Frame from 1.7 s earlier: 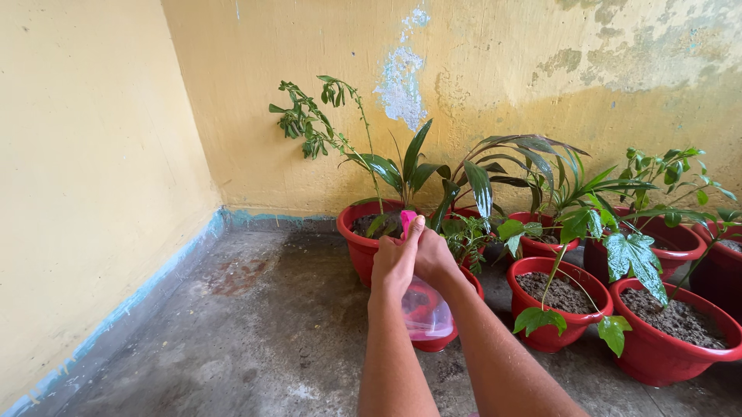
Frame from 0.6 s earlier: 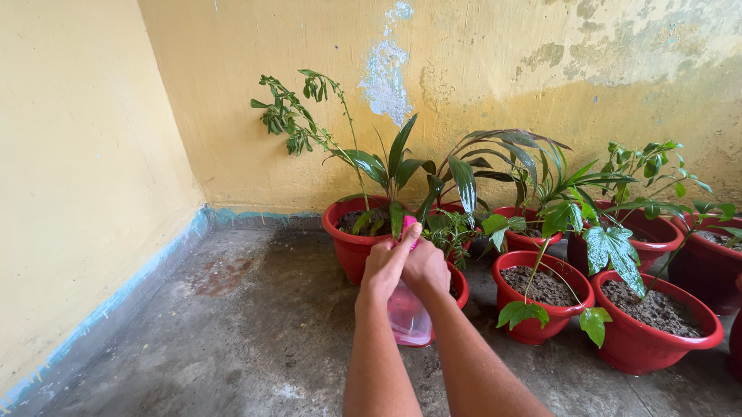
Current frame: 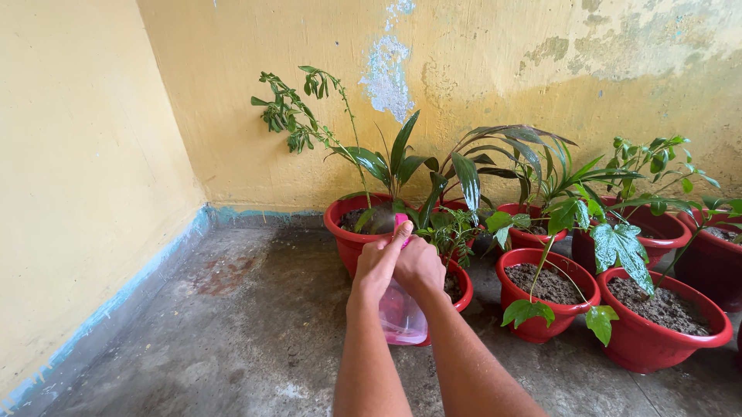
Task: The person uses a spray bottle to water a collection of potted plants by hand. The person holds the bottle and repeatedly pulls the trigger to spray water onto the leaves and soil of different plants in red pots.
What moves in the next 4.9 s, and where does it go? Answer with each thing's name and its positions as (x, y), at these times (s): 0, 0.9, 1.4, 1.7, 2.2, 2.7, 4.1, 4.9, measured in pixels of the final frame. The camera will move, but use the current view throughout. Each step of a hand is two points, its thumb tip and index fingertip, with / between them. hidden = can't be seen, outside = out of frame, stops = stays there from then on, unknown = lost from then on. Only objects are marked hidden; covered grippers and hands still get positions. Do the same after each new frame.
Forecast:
clear spray bottle with pink trigger: (400, 298) (403, 264) (416, 283) (417, 282) (383, 284) (372, 280) (396, 274) (404, 282)
left hand: (407, 223)/(404, 245) (411, 187)/(394, 230) (429, 212)/(406, 237) (424, 211)/(394, 235) (363, 213)/(374, 260) (370, 209)/(361, 250) (399, 216)/(377, 258) (405, 214)/(378, 258)
right hand: (386, 242)/(403, 247) (386, 224)/(387, 224) (399, 247)/(412, 254) (397, 245)/(414, 246) (370, 268)/(385, 244) (355, 257)/(369, 245) (378, 251)/(385, 236) (378, 244)/(395, 239)

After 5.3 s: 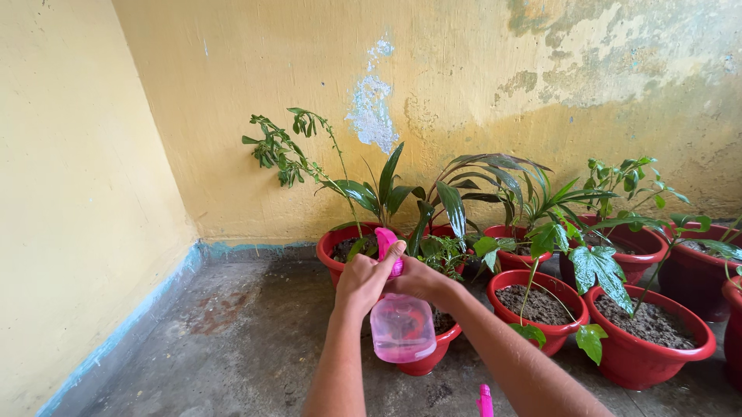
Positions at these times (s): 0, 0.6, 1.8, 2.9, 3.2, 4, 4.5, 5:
clear spray bottle with pink trigger: (399, 307) (404, 316) (450, 380) outside outside outside outside outside
left hand: (399, 244)/(374, 289) (399, 244)/(384, 289) (447, 305)/(429, 354) (496, 333)/(453, 337) (499, 356)/(457, 350) outside/(476, 414) outside outside
right hand: (377, 291)/(377, 278) (376, 280)/(392, 286) (422, 332)/(434, 325) (460, 373)/(468, 345) (471, 407)/(470, 375) outside outside outside

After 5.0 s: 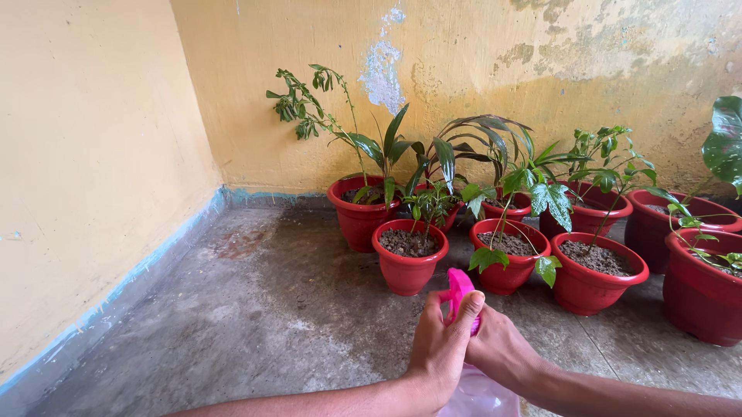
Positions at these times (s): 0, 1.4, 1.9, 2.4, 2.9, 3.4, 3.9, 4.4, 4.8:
clear spray bottle with pink trigger: (471, 373) (514, 311) (548, 217) (532, 216) (514, 262) (515, 266) (517, 261) (536, 276) (611, 297)
left hand: (477, 294)/(460, 298) (541, 234)/(507, 263) (553, 143)/(542, 187) (539, 155)/(533, 190) (516, 193)/(510, 230) (520, 195)/(504, 231) (533, 194)/(508, 229) (550, 200)/(525, 234) (626, 219)/(594, 254)
right hand: (449, 334)/(459, 325) (499, 271)/(499, 269) (530, 184)/(540, 192) (518, 178)/(529, 178) (500, 217)/(510, 234) (504, 221)/(523, 240) (508, 222)/(510, 235) (523, 235)/(532, 246) (596, 247)/(603, 267)

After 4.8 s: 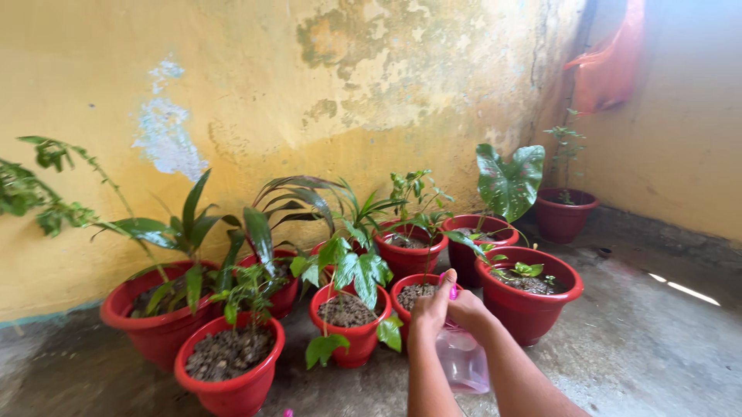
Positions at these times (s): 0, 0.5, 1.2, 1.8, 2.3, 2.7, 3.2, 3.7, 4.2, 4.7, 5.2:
clear spray bottle with pink trigger: (459, 345) (489, 332) (480, 317) (490, 317) (555, 337) (569, 333) (560, 332) (555, 337) (549, 335) (546, 341) (559, 346)
left hand: (452, 270)/(436, 303) (497, 257)/(474, 293) (486, 241)/(454, 267) (509, 244)/(481, 277) (570, 261)/(549, 290) (587, 264)/(568, 299) (561, 255)/(556, 292) (564, 259)/(547, 293) (569, 273)/(549, 303) (561, 283)/(556, 298) (564, 273)/(546, 308)
right hand: (435, 295)/(445, 311) (469, 294)/(470, 303) (462, 283)/(454, 288) (476, 271)/(485, 284) (535, 291)/(536, 300) (553, 296)/(550, 293) (535, 293)/(533, 302) (537, 295)/(542, 306) (543, 289)/(548, 305) (541, 295)/(547, 300) (540, 299)/(553, 317)

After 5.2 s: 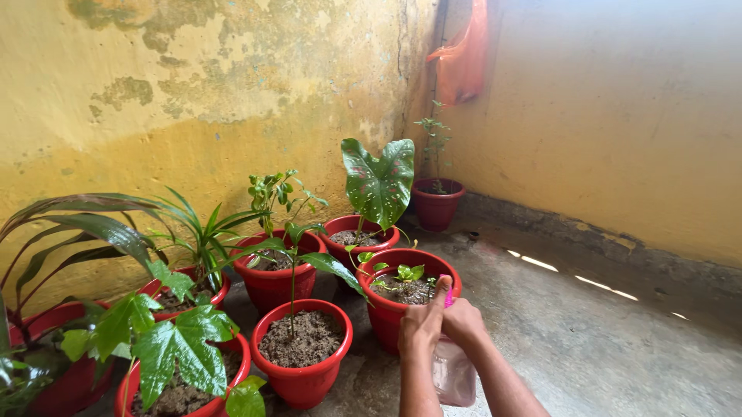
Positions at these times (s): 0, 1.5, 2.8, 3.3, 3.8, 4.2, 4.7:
clear spray bottle with pink trigger: (451, 357) (435, 351) (416, 340) (411, 272) (401, 261) (406, 264) (402, 272)
left hand: (449, 279)/(434, 316) (432, 273)/(415, 312) (410, 262)/(400, 304) (408, 199)/(403, 247) (416, 225)/(394, 222) (417, 231)/(392, 224) (414, 240)/(392, 228)
right hand: (428, 305)/(443, 319) (416, 301)/(424, 308) (389, 297)/(388, 295) (427, 246)/(407, 263) (422, 233)/(409, 256) (428, 239)/(411, 253) (428, 249)/(414, 264)

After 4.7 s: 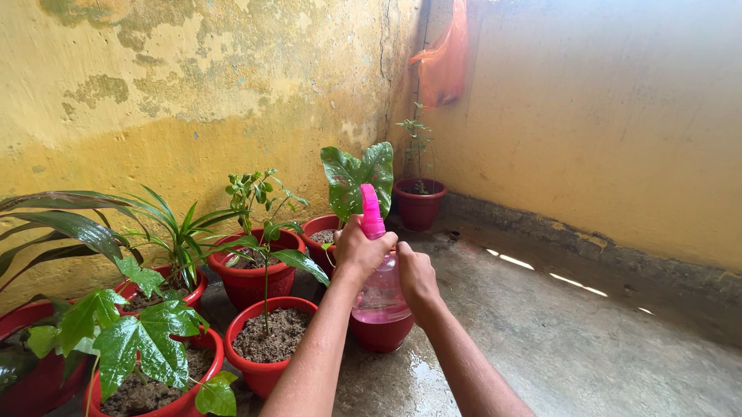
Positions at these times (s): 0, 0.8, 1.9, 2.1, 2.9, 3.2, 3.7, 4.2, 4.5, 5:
clear spray bottle with pink trigger: (379, 269) (381, 287) (235, 298) (235, 309) (223, 326) (210, 326) (214, 330) (228, 335) (268, 347) (291, 349)
left hand: (391, 237)/(370, 226) (395, 254)/(380, 243) (251, 255)/(239, 257) (256, 265)/(242, 256) (239, 283)/(225, 283) (230, 280)/(216, 274) (233, 286)/(228, 281) (243, 294)/(233, 277) (271, 309)/(258, 309) (292, 310)/(282, 310)
right hand: (403, 246)/(391, 261) (409, 263)/(399, 284) (272, 264)/(259, 283) (272, 276)/(260, 287) (256, 291)/(250, 302) (246, 290)/(241, 300) (251, 295)/(246, 305) (264, 293)/(261, 311) (294, 304)/(292, 316) (316, 307)/(309, 319)

